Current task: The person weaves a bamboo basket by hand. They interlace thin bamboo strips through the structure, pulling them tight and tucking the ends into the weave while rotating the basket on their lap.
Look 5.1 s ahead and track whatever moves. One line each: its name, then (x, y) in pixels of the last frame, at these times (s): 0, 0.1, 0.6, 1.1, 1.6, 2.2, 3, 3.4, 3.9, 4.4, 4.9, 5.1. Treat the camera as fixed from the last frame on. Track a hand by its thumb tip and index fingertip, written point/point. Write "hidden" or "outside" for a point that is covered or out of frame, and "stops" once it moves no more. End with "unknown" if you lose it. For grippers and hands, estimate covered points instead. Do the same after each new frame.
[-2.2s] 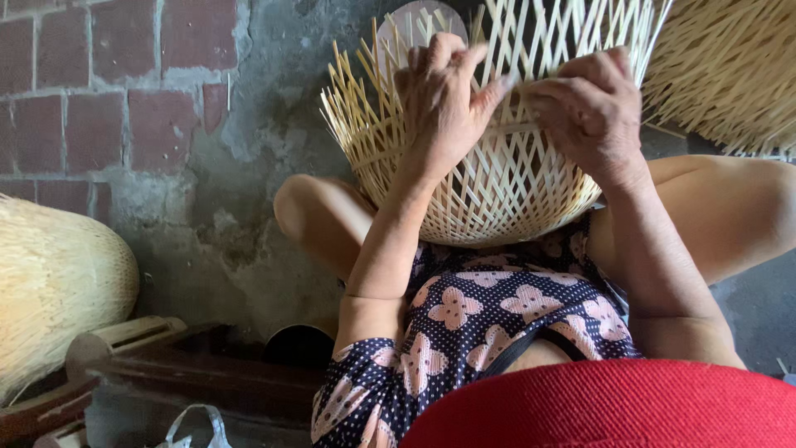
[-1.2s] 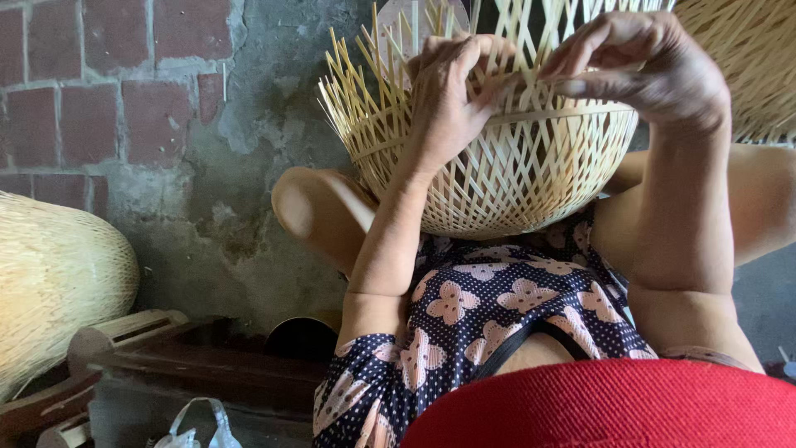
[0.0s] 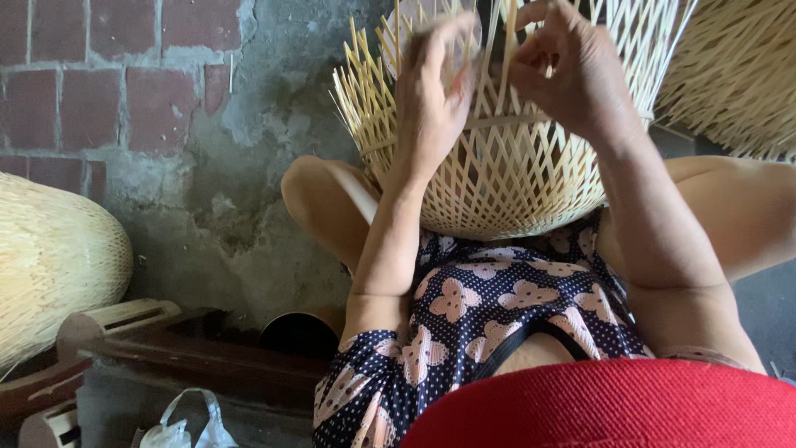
partly woven bamboo basket: (500, 122) (495, 123) (496, 120) (497, 120) (493, 119) (498, 122) (497, 121) (491, 118) (492, 116) (487, 116) (488, 115) (481, 119)
left hand: (470, 52)/(461, 22) (492, 51)/outside (492, 57)/(454, 16) (513, 79)/(494, 72) (497, 78)/(482, 52) (484, 93)/(479, 73) (470, 93)/(466, 81) (476, 53)/(429, 1) (480, 66)/(473, 55) (456, 92)/(440, 87) (457, 66)/(447, 53) (443, 95)/(435, 85)
right hand: (525, 61)/(527, 29) (524, 58)/(531, 46) (524, 64)/(548, 63) (522, 60)/(534, 47) (540, 57)/(536, 48) (496, 55)/(486, 45) (462, 90)/(490, 79) (493, 82)/(498, 75) (488, 72)/(493, 60) (469, 82)/(469, 70) (476, 62)/(482, 46) (451, 100)/(448, 65)

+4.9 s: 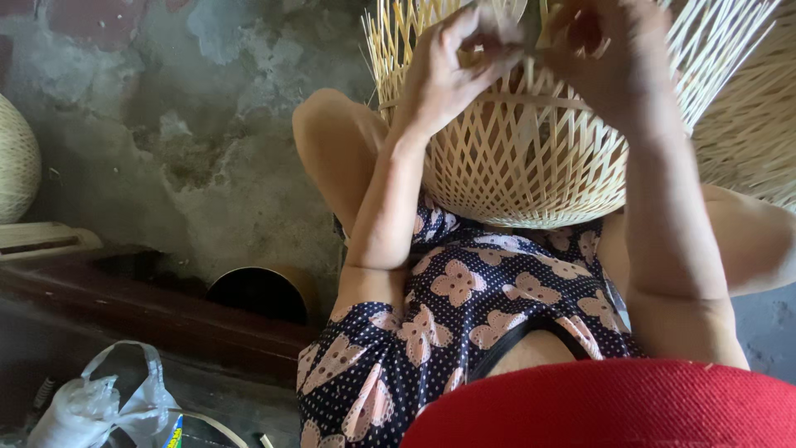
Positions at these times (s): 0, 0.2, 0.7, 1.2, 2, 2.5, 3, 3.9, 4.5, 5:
partly woven bamboo basket: (535, 105) (533, 105) (534, 103) (529, 103) (530, 104) (530, 101) (526, 103) (524, 101) stops
left hand: (519, 45)/(518, 27) (500, 70)/(501, 56) (517, 36)/outside (495, 49)/outside (491, 64)/(478, 15) (492, 65)/(489, 30) (501, 48)/(492, 1) (512, 49)/(503, 31) (497, 57)/(493, 24) unknown
right hand: (540, 46)/(553, 32) (504, 78)/(519, 39) (555, 36)/(559, 37) (518, 44)/(530, 27) (514, 43)/(514, 33) (518, 34)/(523, 12) (532, 30)/(536, 26) (522, 43)/(519, 36) (515, 59)/(519, 36) (555, 75)/(563, 63)

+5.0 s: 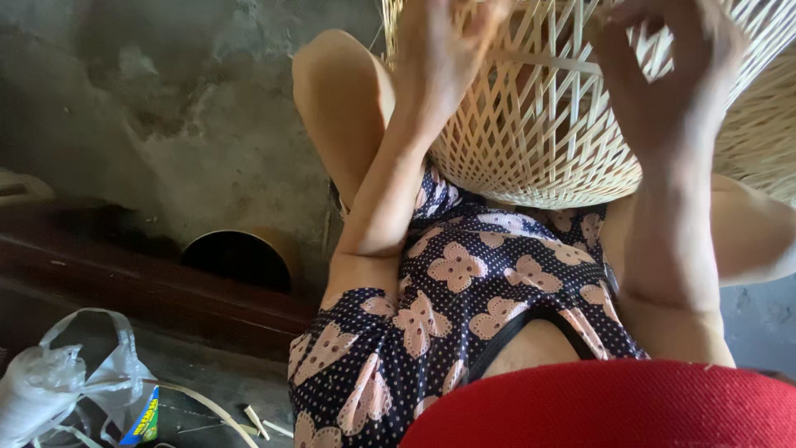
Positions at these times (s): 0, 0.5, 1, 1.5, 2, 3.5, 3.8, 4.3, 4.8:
partly woven bamboo basket: (551, 77) (551, 80) (553, 79) (553, 78) (551, 81) (539, 102) stops
right hand: (596, 53)/(610, 40) (528, 147)/(534, 143) (529, 149)/(538, 141) (539, 149)/(541, 139) (533, 146)/(539, 139) (658, 145)/(650, 155) (654, 147)/(646, 156) (648, 150)/(645, 153) (645, 153)/(644, 160)

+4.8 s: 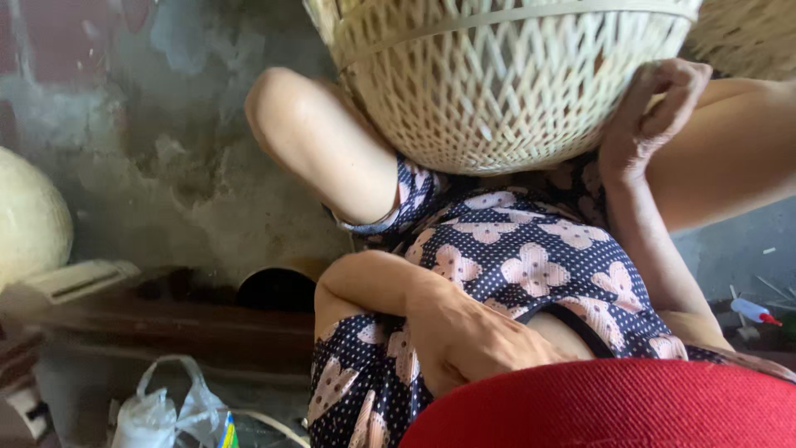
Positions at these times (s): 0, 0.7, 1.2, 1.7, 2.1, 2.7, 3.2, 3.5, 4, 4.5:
partly woven bamboo basket: (510, 57) (520, 34) (491, 49) (490, 33) (489, 53) (485, 50) (497, 44) stops
left hand: (510, 250)/(508, 210) (550, 158)/(554, 75) (319, 55)/(307, 32) (317, 56)/(348, 47) (295, 47)/(336, 34) (386, 8)/outside outside outside outside outside
right hand: (654, 65)/(652, 75) (576, 65)/(581, 59) (588, 61)/(625, 16) (698, 32)/outside (676, 34)/(636, 5) (691, 8)/(678, 5) outside/(598, 5) outside unknown

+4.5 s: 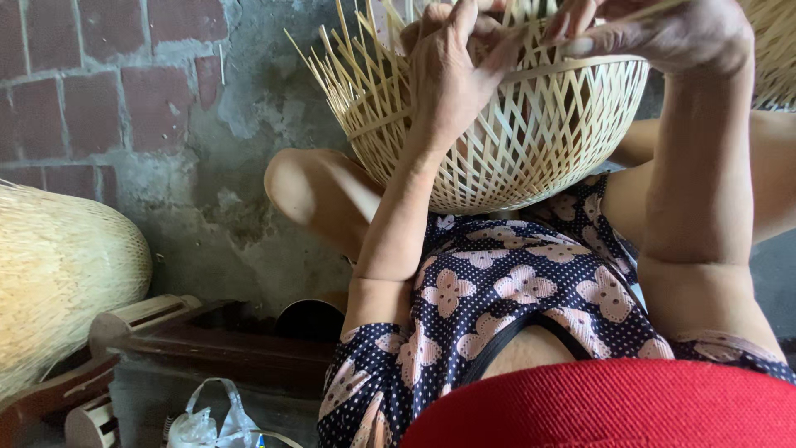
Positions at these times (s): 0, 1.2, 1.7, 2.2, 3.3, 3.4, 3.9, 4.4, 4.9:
partly woven bamboo basket: (490, 92) (485, 95) (480, 98) (477, 98) (471, 99) (468, 98) (460, 105) stops
left hand: (512, 35)/(499, 13) (449, 10)/outside (487, 51)/(471, 42) (475, 52)/(461, 41) (433, 29)/outside (435, 32)/(408, 5) (432, 61)/(395, 30) (442, 48)/(415, 22) (438, 53)/(423, 53)
right hand: (545, 33)/(549, 19) (522, 32)/(525, 23) (492, 26)/(503, 15) (484, 57)/(484, 21) (493, 39)/(480, 28) (496, 38)/(482, 30) (505, 38)/(501, 29) (503, 33)/(502, 23) (503, 32)/(504, 23)

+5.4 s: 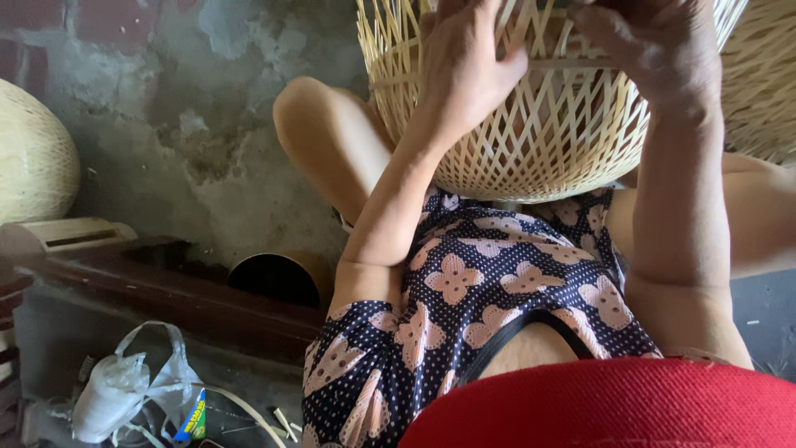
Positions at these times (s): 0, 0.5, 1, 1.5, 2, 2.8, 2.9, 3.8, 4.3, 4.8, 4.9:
partly woven bamboo basket: (531, 81) (533, 80) (538, 91) (537, 90) (547, 100) (525, 97) (525, 97) (510, 95) (524, 87) (531, 79) (531, 81)
left hand: (517, 41)/outside (532, 27)/outside (523, 48)/outside (514, 38)/outside (522, 174)/(499, 102) (463, 135)/(448, 98) (461, 135)/(448, 105) (479, 144)/(472, 146) (493, 44)/(469, 0) (536, 18)/outside (540, 19)/outside
right hand: (585, 23)/(587, 16) (583, 26)/(589, 6) (554, 41)/(562, 29) (578, 53)/(591, 37) (552, 159)/(561, 157) (579, 190)/(588, 189) (583, 192)/(591, 193) (577, 141)/(583, 147) (600, 106)/(599, 115) (584, 50)/(586, 54) (579, 43)/(585, 41)

